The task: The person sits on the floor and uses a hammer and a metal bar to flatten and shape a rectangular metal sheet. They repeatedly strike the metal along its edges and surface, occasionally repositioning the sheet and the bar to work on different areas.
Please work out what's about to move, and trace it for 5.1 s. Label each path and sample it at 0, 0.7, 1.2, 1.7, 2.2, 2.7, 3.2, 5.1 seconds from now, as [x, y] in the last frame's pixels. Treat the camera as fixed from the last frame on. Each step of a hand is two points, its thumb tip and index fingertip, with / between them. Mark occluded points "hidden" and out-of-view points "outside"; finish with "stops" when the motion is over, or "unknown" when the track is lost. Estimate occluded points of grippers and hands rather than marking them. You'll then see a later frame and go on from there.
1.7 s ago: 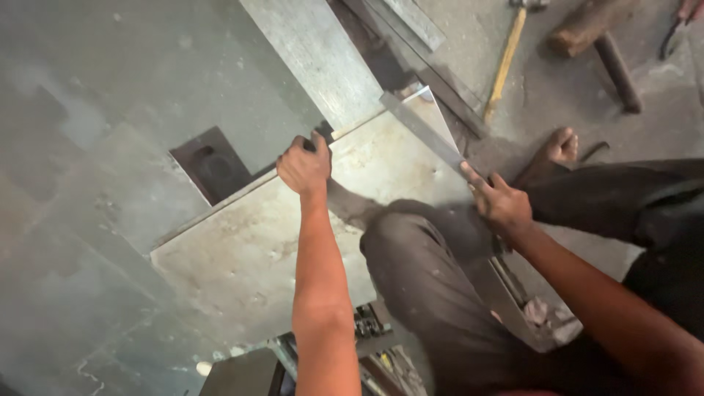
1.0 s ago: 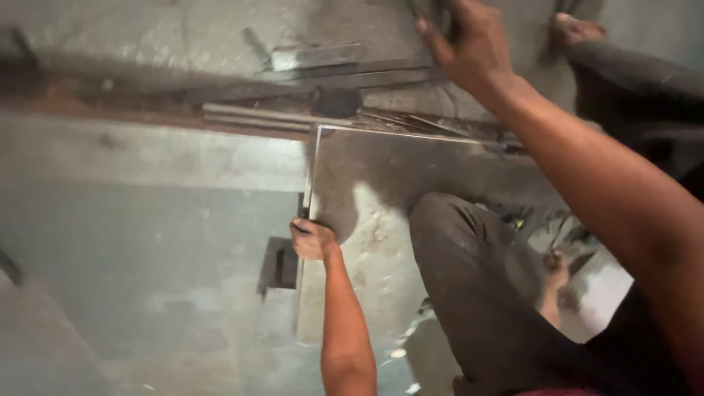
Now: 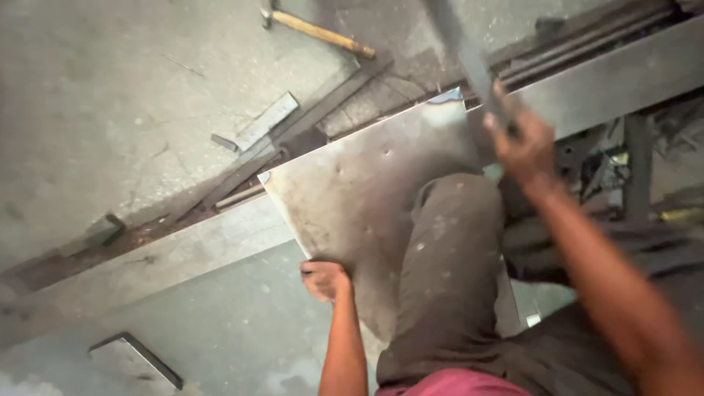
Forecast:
flat file with wooden handle: [475, 72] [471, 122] [458, 75] [453, 93] [450, 89] [462, 107] [463, 106] [441, 77]
left hand: [300, 264]/[307, 267] [457, 65]/[431, 17] [448, 0]/outside [433, 33]/[401, 25] [421, 26]/[382, 7] [421, 60]/[405, 23] [428, 53]/[410, 31] [420, 48]/[395, 49]
right hand: [484, 117]/[497, 80] [484, 181]/[488, 155] [483, 124]/[487, 96] [476, 142]/[479, 114] [478, 140]/[479, 112] [487, 149]/[490, 122] [485, 153]/[486, 124] [473, 125]/[476, 94]

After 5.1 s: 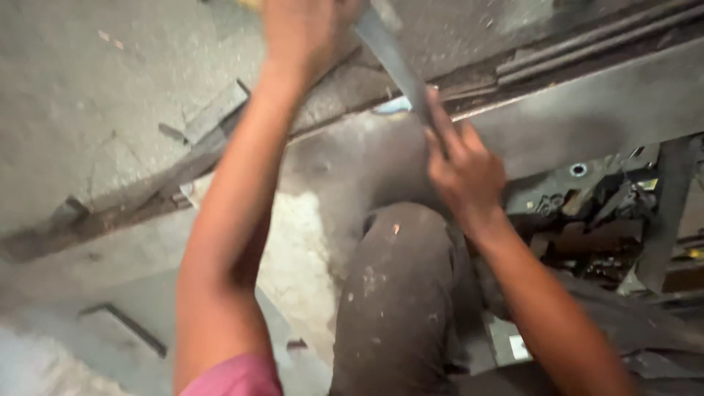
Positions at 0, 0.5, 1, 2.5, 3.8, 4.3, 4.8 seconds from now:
rectangular metal sheet: [324, 242] [324, 242] [311, 246] [298, 259] stops
flat file with wooden handle: [401, 77] [441, 68] [542, 246] [525, 212] [409, 99] [411, 93] [411, 111]
left hand: [379, 32]/[348, 31] [296, 12]/[258, 4] [279, 128]/[266, 131] [271, 118]/[271, 131] [266, 100]/[272, 117] stops
right hand: [437, 146]/[440, 108] [428, 110]/[461, 53] [488, 277]/[486, 218] [501, 280]/[533, 201] [412, 171]/[420, 107] [411, 147]/[425, 83] [422, 174]/[421, 106]

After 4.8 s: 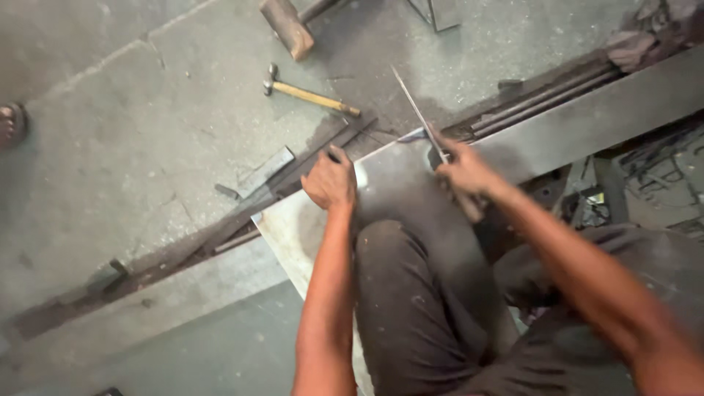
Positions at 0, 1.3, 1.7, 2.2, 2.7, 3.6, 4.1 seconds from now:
flat file with wooden handle: [433, 141] [451, 115] [467, 119] [436, 125] [421, 122] [427, 130] [427, 129]
right hand: [447, 180]/[438, 139] [478, 128]/[452, 113] [493, 138]/[479, 127] [460, 147]/[446, 130] [426, 168]/[413, 125] [434, 165]/[431, 130] [421, 175]/[437, 122]

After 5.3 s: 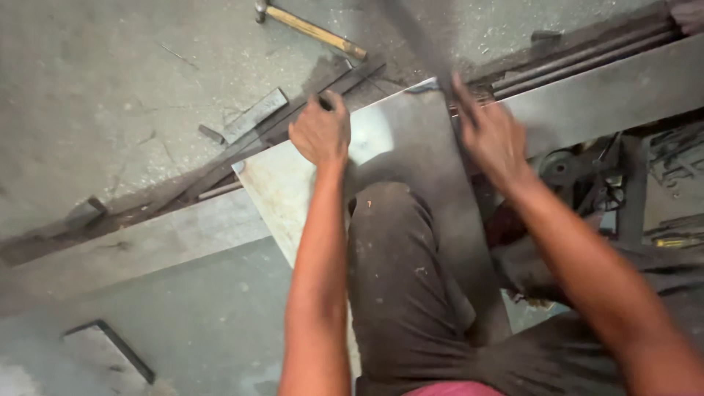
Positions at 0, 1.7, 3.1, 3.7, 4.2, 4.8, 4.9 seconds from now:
rectangular metal sheet: [350, 215] [363, 276] [378, 269] [378, 279] [386, 308] [374, 320] [377, 306]
flat file with wooden handle: [440, 66] [204, 215] stops
small tapered metal wedge: hidden hidden hidden hidden [421, 137] [434, 147] [430, 140]
left hand: [330, 91]/[323, 106] [283, 262]/[289, 270] [443, 233]/[418, 246] [454, 234]/[423, 245] [470, 271]/[432, 285] [472, 333]/[407, 325] [464, 297]/[412, 305]
right hand: [462, 117]/[460, 86] [262, 140]/[256, 129] [393, 66]/[389, 62] [485, 45]/[482, 39] [436, 124]/[418, 132] [448, 135]/[431, 140] [446, 128]/[429, 134]

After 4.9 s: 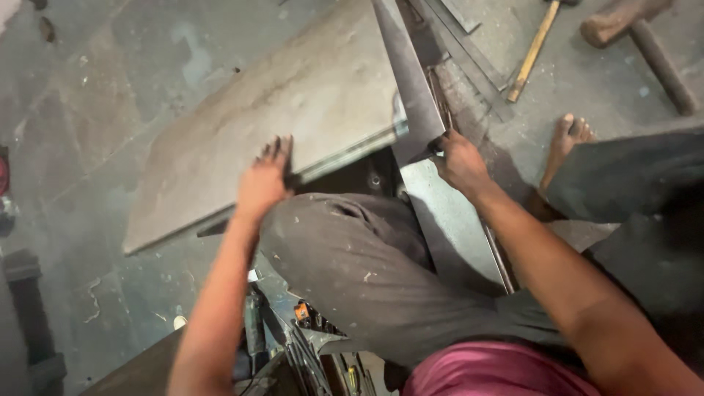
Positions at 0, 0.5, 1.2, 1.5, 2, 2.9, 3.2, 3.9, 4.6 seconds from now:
rectangular metal sheet: [275, 123] [295, 135] [285, 153] stops
wooden mallet: [640, 31] [640, 31] [640, 31] [640, 31] [640, 31] [619, 62] [614, 15] [507, 28] [426, 67]
left hand: [296, 180]/[286, 132] [347, 191]/[325, 166] [340, 177]/[326, 164] [337, 179]/[323, 167] [336, 180]/[328, 167] [349, 70]/[332, 52] stops
right hand: [439, 158]/[433, 144] [443, 163]/[443, 150] outside outside [385, 3]/outside [581, 117]/[600, 125] [586, 59]/[594, 78] [457, 97]/[476, 97] [453, 88]/[465, 100]

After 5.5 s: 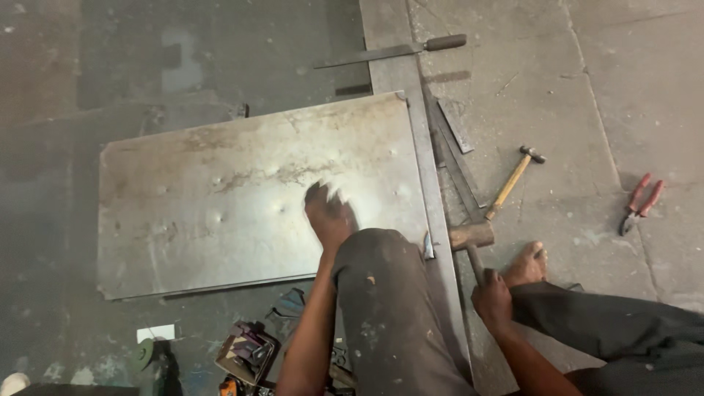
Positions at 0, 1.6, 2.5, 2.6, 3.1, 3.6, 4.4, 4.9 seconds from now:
rectangular metal sheet: [264, 198] [238, 58] [268, 167] [264, 167] [241, 156] [261, 173] [281, 178] [282, 183]
left hand: [341, 198]/[330, 186] outside [328, 216]/[317, 173] [320, 226]/[322, 170] [294, 215]/[321, 158] [303, 246]/[329, 204] [347, 266]/[346, 239] [358, 267]/[355, 239]
right hand: [479, 281]/[487, 268] [473, 115]/[452, 108] [378, 196]/[371, 189] [374, 181]/[365, 176] [418, 235]/[427, 204] [432, 265]/[437, 242] [437, 256]/[437, 245] [433, 254]/[434, 241]

